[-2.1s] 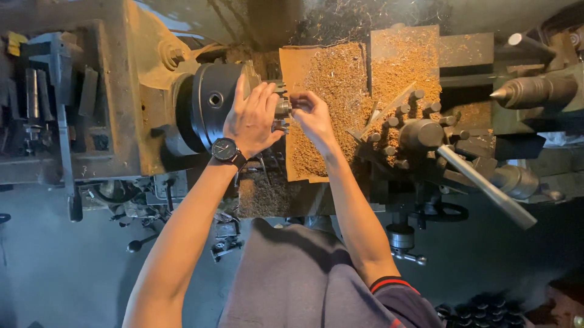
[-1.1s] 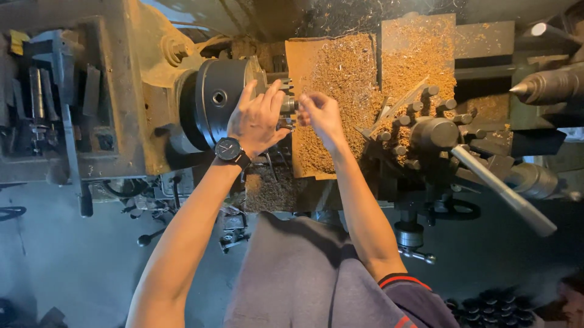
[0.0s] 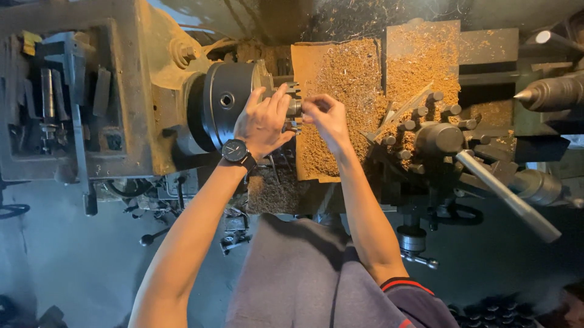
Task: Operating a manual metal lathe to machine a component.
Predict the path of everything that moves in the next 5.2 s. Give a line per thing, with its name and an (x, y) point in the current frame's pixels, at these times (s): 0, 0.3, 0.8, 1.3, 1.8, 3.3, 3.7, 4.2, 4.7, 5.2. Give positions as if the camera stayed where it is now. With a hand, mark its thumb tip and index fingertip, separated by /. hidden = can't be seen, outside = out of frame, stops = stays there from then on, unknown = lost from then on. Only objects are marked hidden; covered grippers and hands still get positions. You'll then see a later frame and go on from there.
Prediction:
toothed round metal clutch basket: (289, 103) (288, 103) (286, 104) (287, 105) (289, 108) (132, 254) (140, 255) (139, 248) (141, 248) (270, 269)
steel sleeve nut: (296, 108) (296, 108) (294, 109) (294, 109) (320, 165) (41, 112) (60, 128) stops
dark metal spacer ring: hidden hidden hidden hidden hidden hidden hidden (37, 127) outside hidden
left hand: (291, 137)/(286, 96) (290, 137)/(285, 95) (289, 138)/(284, 96) (289, 137)/(285, 96) (291, 139)/(285, 95) (143, 269)/(108, 261) (149, 269)/(117, 259) (149, 266)/(116, 248) (152, 268)/(119, 252) (253, 301)/(239, 252)
right hand: (305, 106)/(304, 102) (305, 106)/(303, 103) (304, 108)/(303, 104) (299, 111)/(300, 106) (323, 168)/(323, 156) (67, 110)/(81, 83) (96, 74)/(100, 54) (80, 113)/(68, 94) (60, 128)/(37, 100) (303, 307)/(280, 255)

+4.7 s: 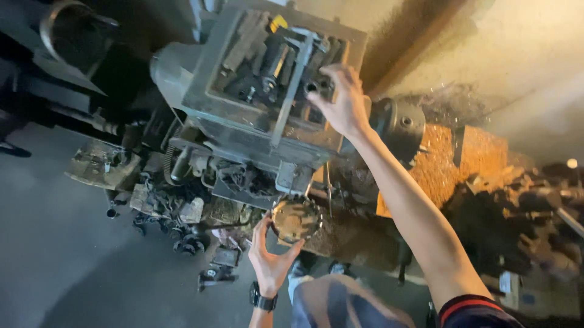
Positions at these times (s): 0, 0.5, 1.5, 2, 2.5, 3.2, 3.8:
toothed round metal clutch basket: (296, 220) (429, 260) (551, 259) (532, 239) stops
dark metal spacer ring: (321, 85) hidden hidden hidden hidden (362, 105) (362, 105)
T-handle chuck key: hidden hidden hidden hidden hidden (376, 140) (426, 109)
left hand: (301, 240)/(273, 217) (412, 281)/(396, 239) (517, 303)/(509, 268) (421, 267)/(416, 254) (308, 211)/(302, 225) (381, 120)/(369, 123) (435, 116)/(420, 99)
right hand: (316, 99)/(324, 76) (458, 290)/(415, 253) (540, 270)/(541, 242) (520, 259)/(552, 238) (390, 282)/(387, 272) (401, 229)/(395, 223) (419, 253)/(415, 247)

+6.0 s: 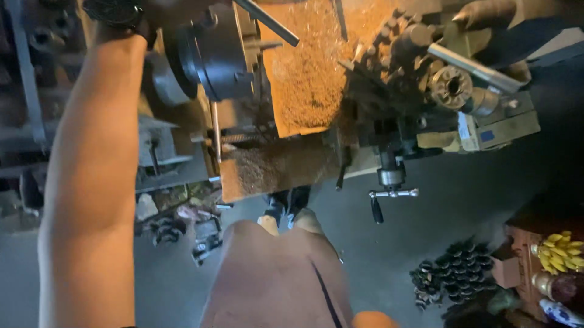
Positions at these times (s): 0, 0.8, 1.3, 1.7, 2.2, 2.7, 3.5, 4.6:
T-handle chuck key: (245, 5) (257, 24) outside outside outside outside outside (227, 19)
long steel pipe: (216, 130) (216, 130) (247, 157) (391, 168) (386, 89) (369, 54) (454, 120) (238, 136)
left hand: (283, 78)/outside (252, 80)/(224, 32) (263, 22)/outside (273, 7)/outside (269, 12)/outside outside (257, 1)/outside (246, 15)/(213, 11)

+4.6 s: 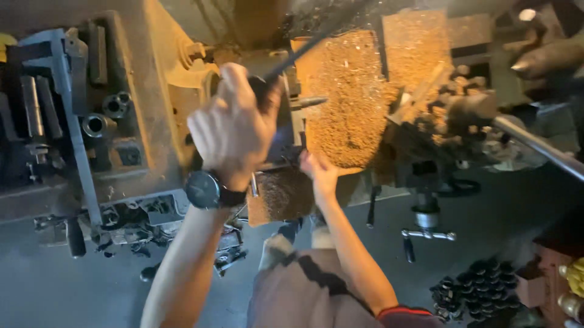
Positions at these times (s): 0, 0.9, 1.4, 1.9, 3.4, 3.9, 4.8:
T-handle chuck key: (259, 87) (268, 90) (285, 83) (283, 81) (272, 70) (359, 184) (384, 189)
tapered steel mandrel: (310, 102) (329, 100) (329, 100) (329, 101) (320, 99) stops
small black switch lever: (180, 207) (180, 207) (180, 207) (180, 207) (180, 207) (180, 207) (182, 187)
left hand: (285, 83)/(242, 75) (228, 125)/(231, 111) (256, 151)/(249, 132) (211, 136)/(225, 118) outside/(318, 5) (310, 180)/(309, 164) (199, 190)/(181, 186)
right hand: (308, 157)/(304, 153) (324, 102)/(316, 97) (327, 102)/(321, 99) (328, 103)/(323, 99) (252, 106)/(283, 60) (341, 182)/(344, 182) (367, 184)/(365, 181)

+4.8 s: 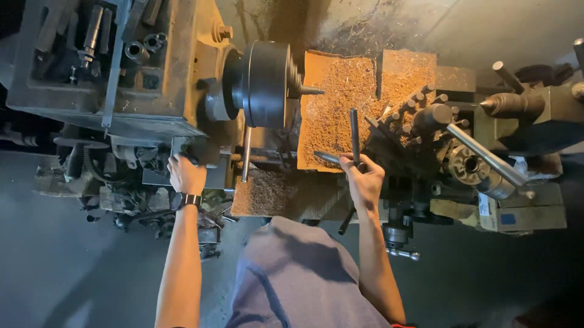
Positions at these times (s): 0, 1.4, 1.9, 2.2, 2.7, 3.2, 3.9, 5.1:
T-handle chuck key: (358, 165) (360, 152) (342, 37) (338, 30) (335, 125) (348, 160) stops
round black lathe chuck: (267, 85) (275, 80) (276, 77) (275, 76) (262, 80) (269, 80) stops
left hand: (199, 164)/(184, 157) (297, 84)/(286, 59) (295, 89)/(288, 56) (294, 88)/(285, 56) (279, 113)/(269, 92) (196, 159)/(194, 164) (190, 165)/(182, 151) (279, 123)/(274, 106)
right hand: (343, 159)/(342, 157) (351, 141)/(350, 146) (337, 40)/(338, 49) (333, 34)/(335, 40) (323, 118)/(327, 127) (336, 151)/(337, 154) (335, 149)/(334, 152) (340, 148)/(340, 149)

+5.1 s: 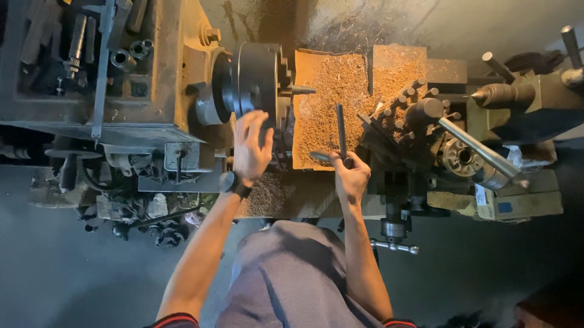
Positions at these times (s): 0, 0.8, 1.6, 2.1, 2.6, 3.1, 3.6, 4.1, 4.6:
T-handle chuck key: (345, 160) (312, 70) (346, 155) (350, 159) (344, 160) (299, 104) (256, 14) (278, 9) outside
round black lathe chuck: (257, 85) (257, 86) (254, 84) (254, 84) (254, 84) (254, 84) (247, 85) (262, 88) (264, 100)
left hand: (271, 132)/(265, 114) (260, 118)/(266, 78) (182, 173)/(177, 178) (181, 172)/(172, 162) (269, 160)/(266, 145) (259, 157)/(257, 160) (224, 173)/(229, 170) (234, 106)/(228, 97) (237, 77)/(235, 62)
right hand: (334, 153)/(334, 153) (303, 67)/(307, 68) (336, 144)/(334, 149) (338, 147)/(337, 151) (332, 151)/(331, 155) (297, 111)/(282, 98) (257, 26)/(245, 21) (275, 16)/(271, 7) (245, 3)/(250, 1)

